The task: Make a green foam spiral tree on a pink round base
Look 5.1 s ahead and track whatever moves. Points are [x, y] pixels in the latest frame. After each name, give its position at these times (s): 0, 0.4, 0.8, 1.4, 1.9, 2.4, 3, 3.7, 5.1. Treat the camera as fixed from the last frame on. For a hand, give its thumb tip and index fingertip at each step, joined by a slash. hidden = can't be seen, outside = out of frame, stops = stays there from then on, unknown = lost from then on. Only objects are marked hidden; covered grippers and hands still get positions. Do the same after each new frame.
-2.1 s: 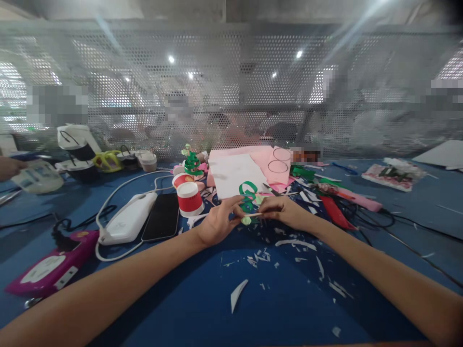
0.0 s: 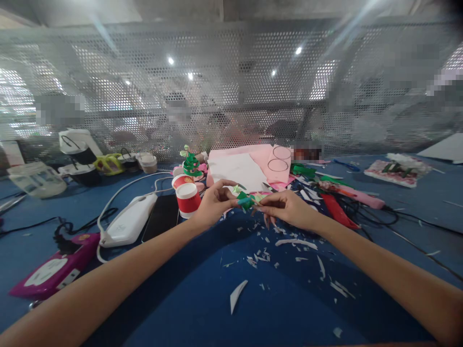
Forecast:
green foam spiral strip: [245, 200] [245, 203] [244, 204] [244, 204] [241, 204] [240, 202] [241, 203] [240, 205] [235, 210]
left hand: [244, 202]/[238, 187] [243, 205]/[242, 187] [243, 205]/[242, 188] [243, 203]/[240, 190] [242, 198]/[239, 187] [241, 197]/[238, 185] [242, 198]/[238, 186] [242, 199]/[238, 184] [241, 204]/[239, 170]

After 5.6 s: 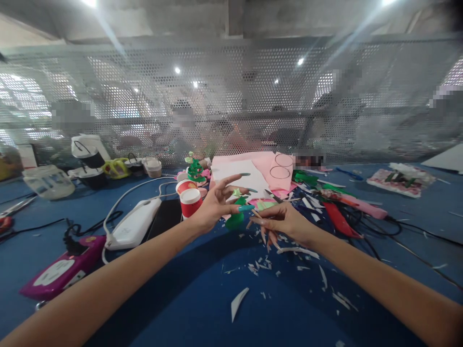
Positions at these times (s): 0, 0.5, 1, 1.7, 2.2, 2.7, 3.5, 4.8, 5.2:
green foam spiral strip: [236, 218] [237, 217] [238, 215] [238, 209] [238, 209] [244, 206] [237, 207] stops
left hand: [243, 211]/[241, 176] [243, 210]/[243, 179] [244, 209]/[244, 180] [243, 202]/[241, 180] [243, 203]/[240, 182] [243, 202]/[240, 183] [243, 201]/[240, 188] [242, 205]/[241, 191] [242, 206]/[238, 193]

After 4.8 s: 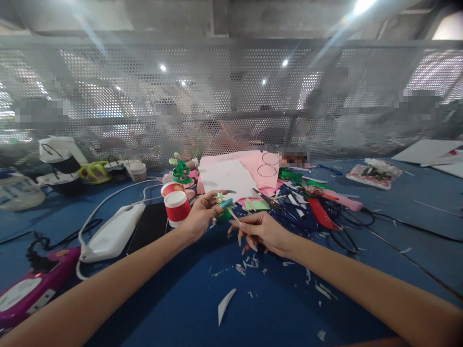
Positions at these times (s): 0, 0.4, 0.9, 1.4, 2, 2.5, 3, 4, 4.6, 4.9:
thin wooden stick: [236, 218] [235, 219] [237, 220] [237, 218] [237, 218] [235, 220] [236, 221] [239, 224] stops

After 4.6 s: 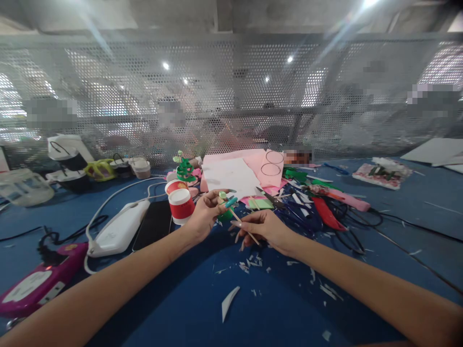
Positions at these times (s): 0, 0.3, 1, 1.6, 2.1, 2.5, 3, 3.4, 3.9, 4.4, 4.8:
green foam spiral strip: [226, 212] [224, 213] [226, 214] [227, 218] [222, 221] [222, 218] [222, 224] [237, 205] [234, 212] [232, 221] [232, 222]
thin wooden stick: [243, 225] [243, 224] [243, 220] [241, 222] [242, 210] [244, 200] [241, 202] [249, 205] [245, 211] [243, 214] [245, 215]
left hand: [231, 206]/[228, 191] [232, 206]/[228, 192] [232, 204]/[226, 198] [237, 209]/[234, 197] [237, 214]/[234, 200] [236, 208]/[232, 206] [239, 199]/[231, 208] [241, 193]/[235, 194] [241, 197]/[233, 206] [238, 202]/[235, 209] [241, 204]/[237, 208]
right hand: [237, 224]/[235, 229] [236, 228]/[233, 229] [237, 225]/[239, 227] [238, 226]/[236, 231] [241, 216]/[239, 225] [246, 212]/[251, 211] [242, 213]/[247, 214] [249, 209]/[251, 219] [244, 221]/[250, 219] [245, 216]/[250, 228] [245, 212]/[248, 231]

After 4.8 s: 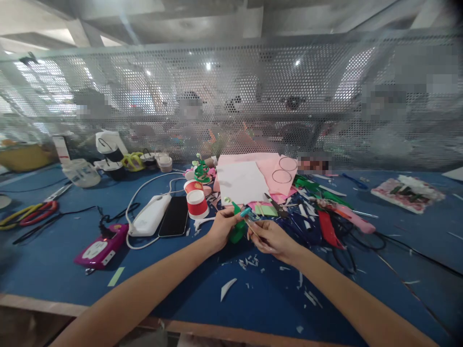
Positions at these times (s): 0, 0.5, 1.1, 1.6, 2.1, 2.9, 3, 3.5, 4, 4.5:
right hand: [249, 223]/[250, 237] [245, 230]/[252, 236] [249, 222]/[250, 236] [249, 226]/[250, 234] [243, 234]/[252, 231] [249, 221]/[251, 228] [248, 225]/[251, 231] [250, 222]/[252, 237] [244, 231]/[251, 242] [245, 228]/[249, 239]

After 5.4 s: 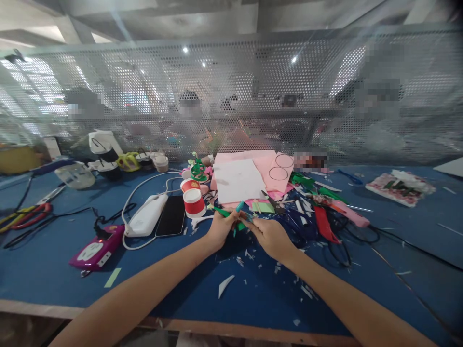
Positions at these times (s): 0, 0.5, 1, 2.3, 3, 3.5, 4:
green foam spiral strip: [234, 220] [232, 218] [231, 217] [230, 217] [239, 206] [242, 203] [244, 204]
thin wooden stick: [243, 220] [242, 222] [242, 221] [244, 222] [251, 210] [253, 201] [255, 200]
left hand: [241, 208]/[244, 215] [240, 205]/[242, 212] [242, 210]/[244, 216] [246, 215]/[249, 208] [245, 213]/[247, 214] [240, 214]/[242, 206] [244, 207]/[247, 206]
right hand: [246, 224]/[257, 237] [244, 225]/[252, 229] [246, 221]/[251, 237] [248, 216]/[258, 235] [256, 212]/[253, 221] [266, 210]/[261, 206] [267, 209]/[264, 204]

